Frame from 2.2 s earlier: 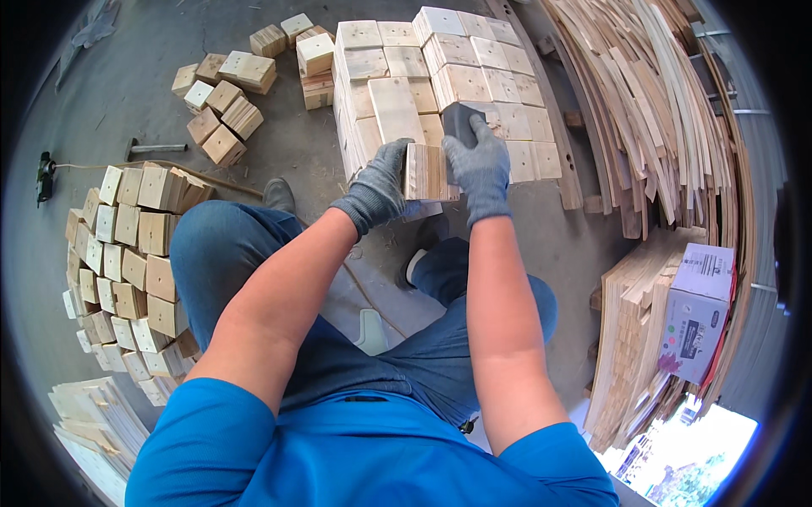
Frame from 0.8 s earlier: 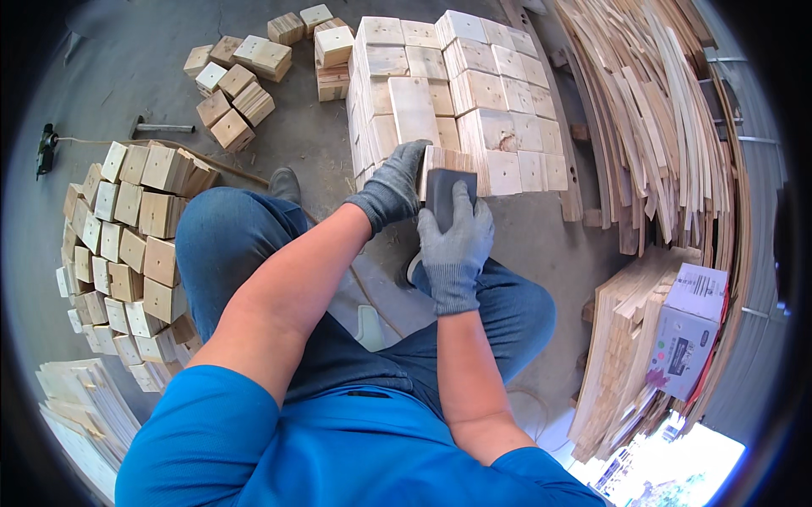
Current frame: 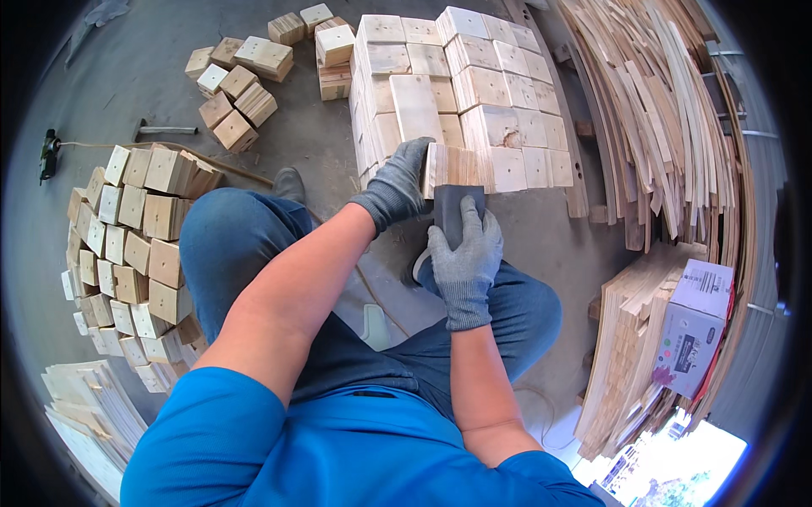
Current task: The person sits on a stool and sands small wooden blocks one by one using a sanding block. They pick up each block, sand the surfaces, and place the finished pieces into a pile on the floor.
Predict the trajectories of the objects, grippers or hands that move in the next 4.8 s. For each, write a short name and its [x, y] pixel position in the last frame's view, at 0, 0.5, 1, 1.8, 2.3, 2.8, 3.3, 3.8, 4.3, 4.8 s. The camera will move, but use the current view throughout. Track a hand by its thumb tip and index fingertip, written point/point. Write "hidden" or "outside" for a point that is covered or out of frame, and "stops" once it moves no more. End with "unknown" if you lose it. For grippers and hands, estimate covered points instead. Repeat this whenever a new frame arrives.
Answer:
layered wooden block: [452, 169] [440, 172] [442, 168] [446, 169] [439, 167] [444, 143] [446, 168] [436, 166] [442, 169] [446, 168]
dark gray sanding block: [458, 214] [467, 124] [467, 185] [490, 252] [554, 218] [548, 222] [538, 220] [507, 222] [496, 165] [467, 206]
left hand: [440, 197]/[433, 143] [443, 200]/[432, 140] [439, 197]/[429, 140] [433, 202]/[425, 134] [420, 199]/[417, 126] [420, 171]/[432, 111] [411, 211]/[439, 169] [419, 199]/[414, 126] [431, 200]/[427, 141] [431, 201]/[430, 141]
right hand: [436, 233]/[470, 201] [447, 137]/[477, 112] [447, 203]/[478, 171] [489, 252]/[502, 229] [560, 217]/[565, 195] [551, 219]/[561, 200] [539, 218]/[553, 199] [492, 224]/[525, 200] [474, 176]/[507, 152] [444, 225]/[479, 191]

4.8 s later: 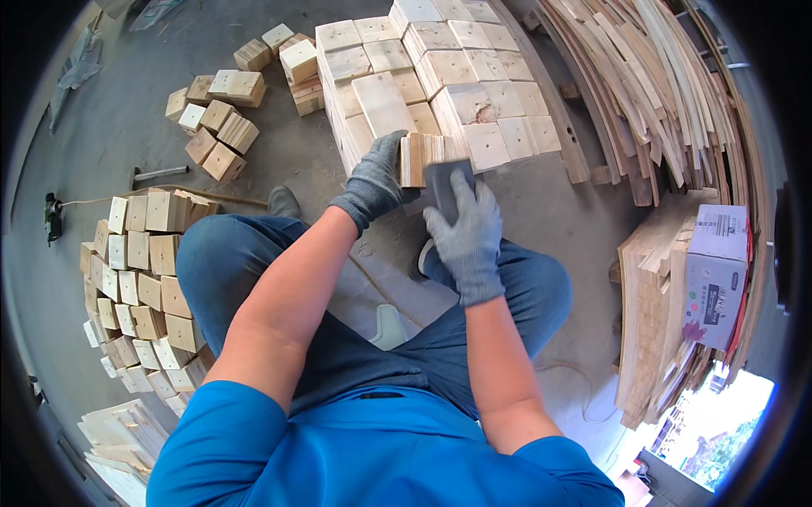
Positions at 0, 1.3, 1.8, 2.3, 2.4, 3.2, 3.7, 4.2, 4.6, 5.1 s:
dark gray sanding block: [450, 190] [453, 161] [454, 173] [443, 116] [441, 109] [428, 111] [452, 207] [453, 117] [452, 225] [443, 228]
right hand: [431, 214]/[459, 173] [436, 179]/[461, 144] [435, 193]/[463, 156] [429, 131]/[453, 102] [427, 124]/[449, 96] [413, 131]/[437, 96] [434, 229]/[460, 189] [438, 135]/[463, 104] [435, 250]/[460, 210] [426, 252]/[454, 214]

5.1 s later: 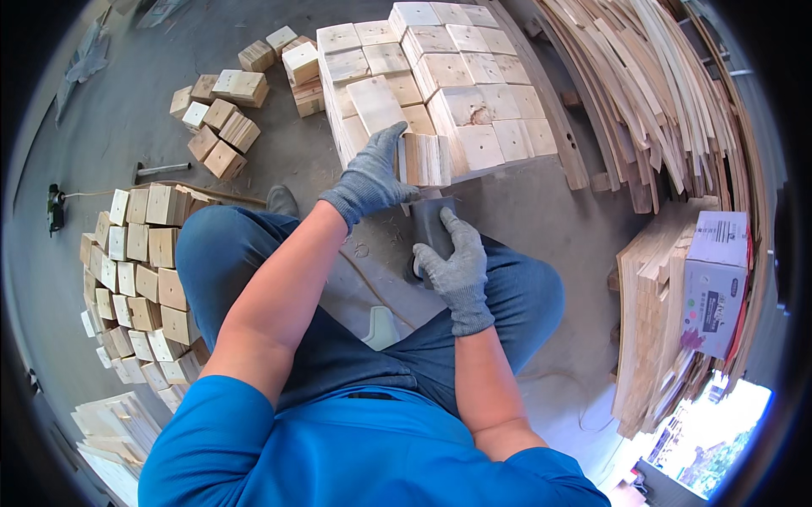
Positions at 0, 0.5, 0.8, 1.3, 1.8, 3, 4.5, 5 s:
dark gray sanding block: [435, 228] [431, 227] [434, 227] [442, 225] [446, 174] [436, 116] [453, 157] [450, 180]
left hand: [417, 195]/[400, 124] [416, 177]/[413, 117] [409, 185]/[413, 135] [407, 204]/[414, 145] [412, 196]/[393, 134] [425, 194]/[400, 136] stops
right hand: [418, 251]/[446, 214] [415, 251]/[444, 213] [418, 250]/[447, 214] [425, 244]/[458, 210] [429, 195]/[454, 159] [419, 133]/[443, 104] [436, 174]/[463, 142] [432, 200]/[460, 164]

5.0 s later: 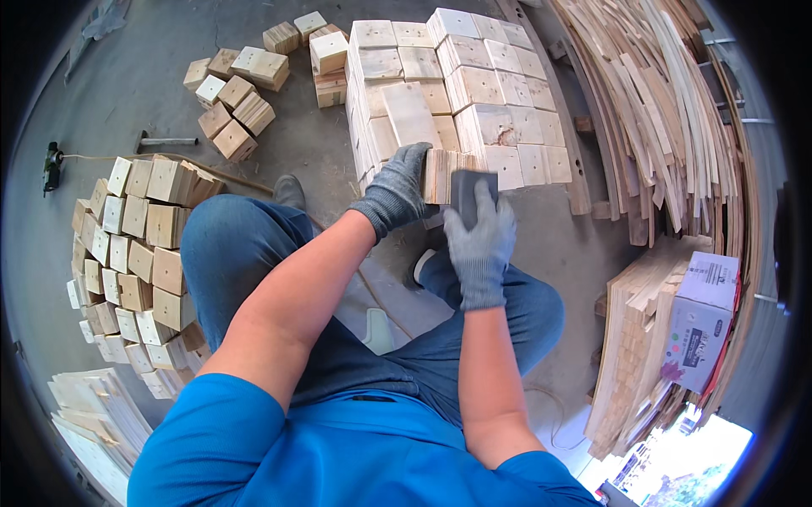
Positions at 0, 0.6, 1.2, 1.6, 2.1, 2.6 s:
dark gray sanding block: [473, 198] [481, 136] [472, 206] [470, 141] [454, 202] [454, 166]
right hand: [452, 215]/[485, 183] [466, 151]/[492, 126] [450, 222]/[482, 190] [450, 156]/[477, 129] [432, 222]/[461, 184] [433, 187]/[462, 151]

